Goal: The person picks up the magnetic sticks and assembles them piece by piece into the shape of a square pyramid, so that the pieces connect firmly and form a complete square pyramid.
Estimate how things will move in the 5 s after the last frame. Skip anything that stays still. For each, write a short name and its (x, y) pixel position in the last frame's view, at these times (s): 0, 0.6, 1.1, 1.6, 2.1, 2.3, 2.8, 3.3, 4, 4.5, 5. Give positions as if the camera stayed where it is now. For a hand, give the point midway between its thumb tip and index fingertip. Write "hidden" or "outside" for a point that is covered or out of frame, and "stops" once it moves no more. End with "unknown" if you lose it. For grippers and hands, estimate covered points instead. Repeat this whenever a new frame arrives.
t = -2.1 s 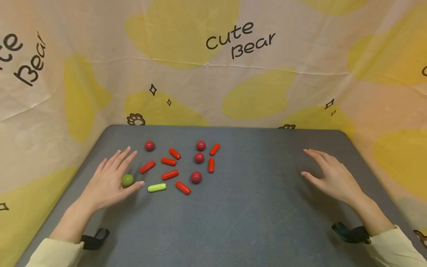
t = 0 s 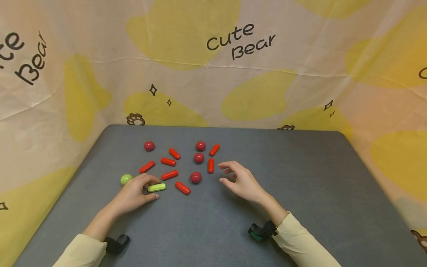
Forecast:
light green magnetic stick: (157, 188) (157, 188) (157, 189) (158, 187) (161, 187) (163, 187) (179, 184) (197, 182) (218, 180) (224, 183) (229, 183)
red magnetic ball: (196, 177) (196, 177) (196, 177) (195, 177) (196, 177) (198, 177) (209, 175) (224, 176) (241, 179) (243, 181) (242, 182)
left hand: (156, 190) (156, 190) (156, 192) (157, 191) (160, 190) (162, 190) (178, 188) (195, 185) (216, 181) (222, 185) (226, 185)
right hand: (217, 174) (203, 176) (196, 176) (190, 177) (191, 178) (193, 178) (205, 176) (219, 175) (238, 180) (240, 182) (239, 183)

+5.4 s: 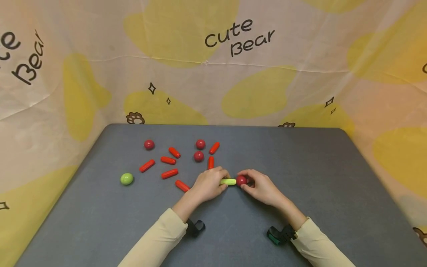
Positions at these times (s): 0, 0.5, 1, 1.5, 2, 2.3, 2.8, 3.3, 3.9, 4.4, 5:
red magnetic ball: (199, 156) (199, 156) (199, 156) (199, 156) (199, 156) (199, 156) (201, 161) (205, 172) (212, 179) (213, 180) (216, 177)
left hand: (225, 184) (220, 177) (201, 152) (199, 151) (198, 154) (198, 154) (201, 160) (204, 172) (211, 180) (213, 181) (216, 178)

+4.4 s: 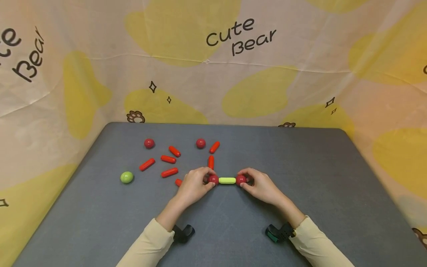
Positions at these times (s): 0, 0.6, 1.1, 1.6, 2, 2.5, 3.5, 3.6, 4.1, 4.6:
light green magnetic stick: (228, 180) (229, 182) (232, 184) (233, 185) (233, 185) (238, 184) (243, 185) stops
red magnetic ball: (241, 180) (242, 188) (242, 197) (238, 201) (238, 201) (242, 199) (247, 201) stops
red magnetic ball: (213, 179) (217, 176) (223, 175) (228, 173) (229, 173) (233, 172) (240, 172) stops
red magnetic stick: (179, 182) (179, 182) (179, 182) (179, 182) (179, 182) (180, 185) (182, 187) (182, 187) (187, 184) (202, 178)
left hand: (213, 180) (216, 177) (223, 173) (226, 172) (227, 172) (208, 174) (182, 187) (182, 188) (188, 184) (204, 178)

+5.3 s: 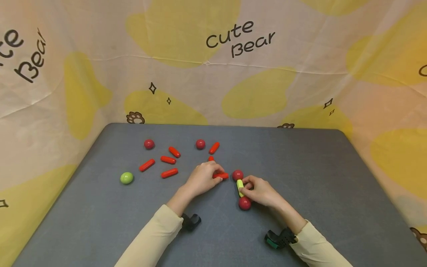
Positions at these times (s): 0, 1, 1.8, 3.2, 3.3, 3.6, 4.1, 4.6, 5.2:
red magnetic ball: (201, 144) (201, 144) (201, 144) (201, 143) (201, 143) (201, 143) (203, 143) (206, 152) (208, 169)
left hand: (221, 176) (224, 176) (223, 170) (200, 140) (200, 141) (201, 141) (204, 142) (207, 152) (207, 169)
right hand: (238, 188) (239, 177) (236, 175) stops

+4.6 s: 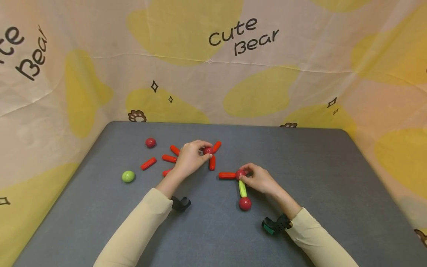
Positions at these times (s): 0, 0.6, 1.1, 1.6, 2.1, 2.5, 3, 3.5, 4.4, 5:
light green magnetic stick: (243, 188) (243, 188) (243, 188) (243, 188) (247, 190) (246, 192) (241, 195) (235, 195) (227, 192) (228, 192)
red magnetic ball: (245, 203) (245, 203) (245, 203) (245, 203) (248, 206) (241, 207) (232, 207) (221, 201) (212, 191) (213, 191)
red magnetic ball: (241, 174) (241, 174) (241, 175) (241, 175) (246, 176) (250, 178) (250, 183) (248, 188) (241, 192) (243, 193)
red magnetic stick: (227, 176) (227, 176) (227, 176) (227, 176) (232, 177) (237, 175) (238, 176) (240, 177) stops
red magnetic ball: (208, 151) (210, 168) (213, 176) (214, 176) (218, 176) (224, 169) (227, 167) (233, 165) (241, 166) (241, 167)
left hand: (209, 151) (209, 169) (213, 176) (214, 176) (216, 177) (225, 189) (231, 207) (221, 202) (211, 190) (213, 191)
right hand: (238, 175) (238, 175) (238, 175) (238, 176) (242, 176) (246, 179) (245, 183) (245, 187) (242, 182) (240, 181)

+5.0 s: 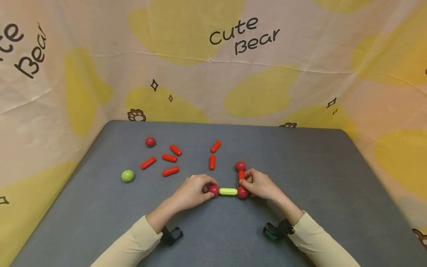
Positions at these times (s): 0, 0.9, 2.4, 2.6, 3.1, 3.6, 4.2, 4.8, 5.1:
red magnetic stick: (212, 162) (213, 161) (216, 163) (219, 164) (225, 166) stops
left hand: (213, 191) (210, 161) (215, 163) (218, 164) (224, 165) (225, 165) (225, 166) (224, 165) (210, 163)
right hand: (240, 181) (239, 181) (239, 181) (239, 181) (238, 181) (239, 178) (236, 166) stops

